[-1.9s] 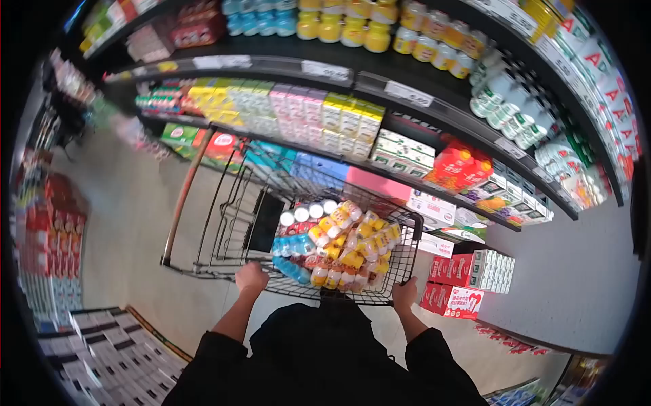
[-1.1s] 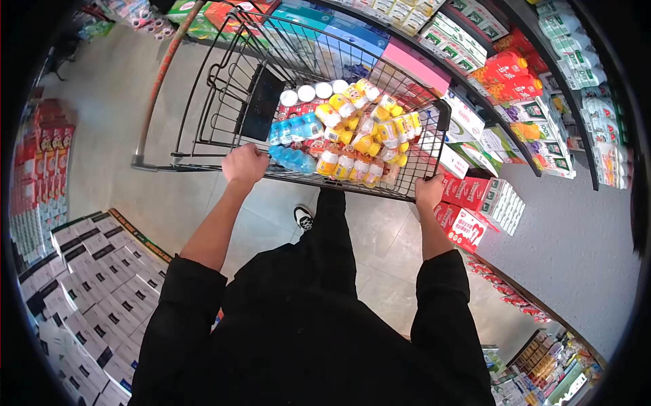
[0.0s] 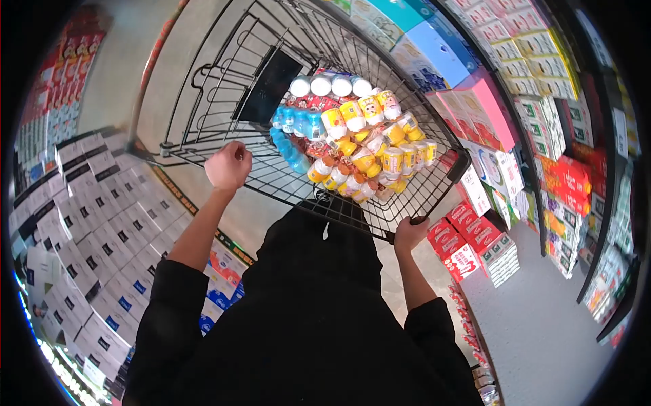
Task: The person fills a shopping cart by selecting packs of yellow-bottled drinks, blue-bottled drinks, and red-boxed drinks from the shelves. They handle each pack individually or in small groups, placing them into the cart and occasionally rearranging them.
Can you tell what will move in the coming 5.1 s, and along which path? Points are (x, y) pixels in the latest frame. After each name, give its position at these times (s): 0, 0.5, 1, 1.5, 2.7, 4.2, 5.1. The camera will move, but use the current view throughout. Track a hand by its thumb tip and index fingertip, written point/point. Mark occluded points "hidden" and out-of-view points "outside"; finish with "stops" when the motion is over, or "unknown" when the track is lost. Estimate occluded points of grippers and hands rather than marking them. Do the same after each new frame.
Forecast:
black wire shopping cart: (305, 117) (260, 101) (227, 74) (218, 41) outside outside outside
left hand: (246, 150)/(243, 150) (201, 126)/(200, 125) (179, 96)/(176, 98) (170, 57)/(169, 59) outside outside outside
right hand: (410, 218)/(417, 219) (378, 203)/(386, 204) (349, 171)/(358, 171) (331, 130)/(343, 131) (270, 28)/(301, 42) (207, 5)/(230, 15) (203, 5)/(223, 11)

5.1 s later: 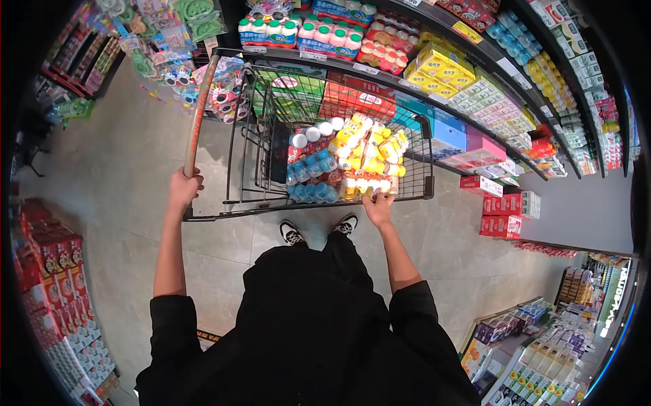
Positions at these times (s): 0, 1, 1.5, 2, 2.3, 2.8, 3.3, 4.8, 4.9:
black wire shopping cart: (315, 142) (310, 138) (306, 134) (303, 131) (304, 130) (304, 130) (309, 121) (301, 122) (301, 124)
left hand: (199, 178)/(197, 173) (193, 164)/(195, 161) (191, 158)/(191, 155) (190, 151)/(191, 150) (192, 153)/(194, 152) (195, 153)/(196, 153) (199, 144)/(201, 147) (195, 164)/(198, 164) (195, 162)/(197, 161)
right hand: (363, 196)/(375, 196) (358, 193)/(372, 191) (355, 189)/(369, 188) (356, 188)/(367, 189) (361, 181)/(369, 186) (367, 180)/(371, 183) (370, 173)/(378, 176) (331, 150)/(334, 155) (328, 149)/(331, 154)

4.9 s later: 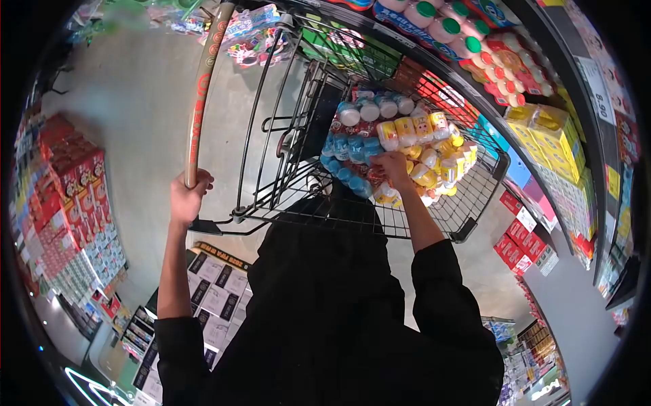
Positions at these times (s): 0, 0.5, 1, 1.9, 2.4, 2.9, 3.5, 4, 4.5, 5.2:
black wire shopping cart: (346, 137) (352, 131) (371, 125) (374, 164) (383, 185) (411, 200) (442, 206) (468, 218) (468, 207) (510, 241)
pack of orange-capped bottles with yellow labels: (412, 131) (413, 125) (402, 104) (530, 235) stops
left hand: (205, 182)/(208, 179) (205, 178)/(209, 176) (206, 154)/(211, 154) (214, 172)/(212, 163) (215, 202)/(218, 201) (248, 206)/(249, 209) (301, 178)/(299, 181) (363, 203)/(357, 201) (394, 228)/(387, 225) (453, 262)/(444, 263)
right hand: (372, 157)/(374, 163) (394, 144)/(393, 150) (393, 126)/(396, 127) (383, 217)/(381, 216) (384, 237)/(383, 235) (404, 253)/(403, 250) (430, 248)/(427, 244) (459, 253)/(458, 251) (494, 262)/(491, 262) (514, 269)/(514, 267)

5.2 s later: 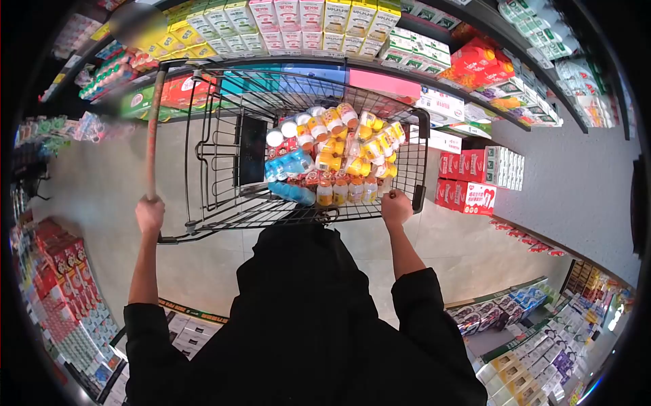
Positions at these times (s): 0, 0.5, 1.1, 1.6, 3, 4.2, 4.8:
black wire shopping cart: (295, 152) (297, 153) (301, 149) (308, 146) stops
pack of orange-capped bottles with yellow labels: (328, 124) (328, 124) (328, 124) (328, 124) (383, 141) outside outside
left hand: (156, 197)/(156, 203) (174, 208)/(175, 209) (169, 210)/(166, 210) (175, 212)/(171, 215) (211, 187)/(194, 171) (312, 186)/(310, 179) (291, 213)/(285, 204)
right hand: (389, 194)/(390, 194) (402, 200)/(404, 199) (400, 199)/(403, 200) (407, 185)/(408, 186) (400, 135)/(406, 114) outside outside

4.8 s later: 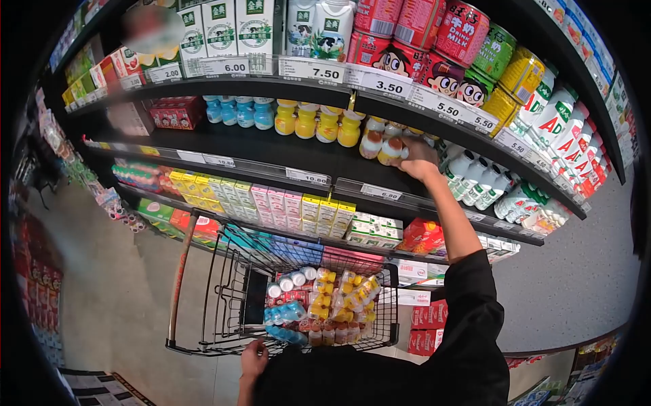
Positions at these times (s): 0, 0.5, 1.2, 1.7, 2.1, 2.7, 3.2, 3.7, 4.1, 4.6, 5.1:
pack of orange-capped bottles with yellow labels: (395, 148) (398, 149) (366, 165) stops
pack of orange-capped bottles with yellow labels: (362, 293) (362, 293) (363, 296) (361, 296) (341, 317) (292, 332) (327, 323) (395, 162) (387, 166) (386, 163) (390, 170)
left hand: (265, 350)/(262, 342) (267, 354)/(265, 347) (270, 362)/(270, 356) (274, 364)/(273, 355) (307, 330)/(303, 322) (290, 327)/(294, 315) (311, 332)/(309, 311) (267, 349)/(266, 344) (268, 348)/(267, 347) (267, 350)/(265, 348) (265, 356)/(263, 354)
right hand: (394, 164)/(398, 142) (397, 156)/(399, 136) (349, 306)/(353, 305) (354, 292)/(362, 289) (336, 332)/(347, 314) (301, 357)/(309, 332) (314, 337)/(325, 315) (405, 183)/(412, 160) (397, 184)/(401, 162) (393, 179)/(410, 168) (399, 182)/(419, 168)

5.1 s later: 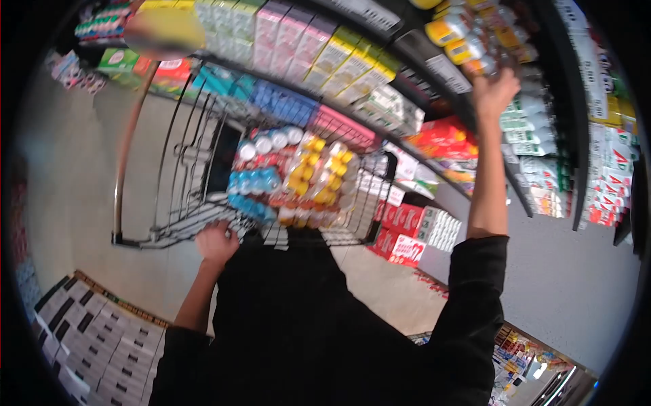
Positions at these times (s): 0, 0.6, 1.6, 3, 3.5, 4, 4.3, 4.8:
pack of orange-capped bottles with yellow labels: (464, 47) (487, 66) (487, 66) (487, 66) (487, 66) (487, 66) (487, 66) hidden
pack of yellow-capped yellow bottles: (333, 174) (337, 170) (296, 199) outside outside outside (436, 10) hidden
left hand: (230, 229)/(228, 225) (228, 224)/(227, 221) (305, 189)/(299, 169) (230, 219)/(227, 215) (225, 229)/(223, 225) (223, 220)/(223, 215) (222, 222)/(222, 219) (215, 220)/(217, 217)
right hand: (469, 65)/(498, 66) (329, 185)/(339, 183) (298, 246)/(325, 218) outside outside outside (368, 110)/(375, 111) (293, 168)/(306, 168)

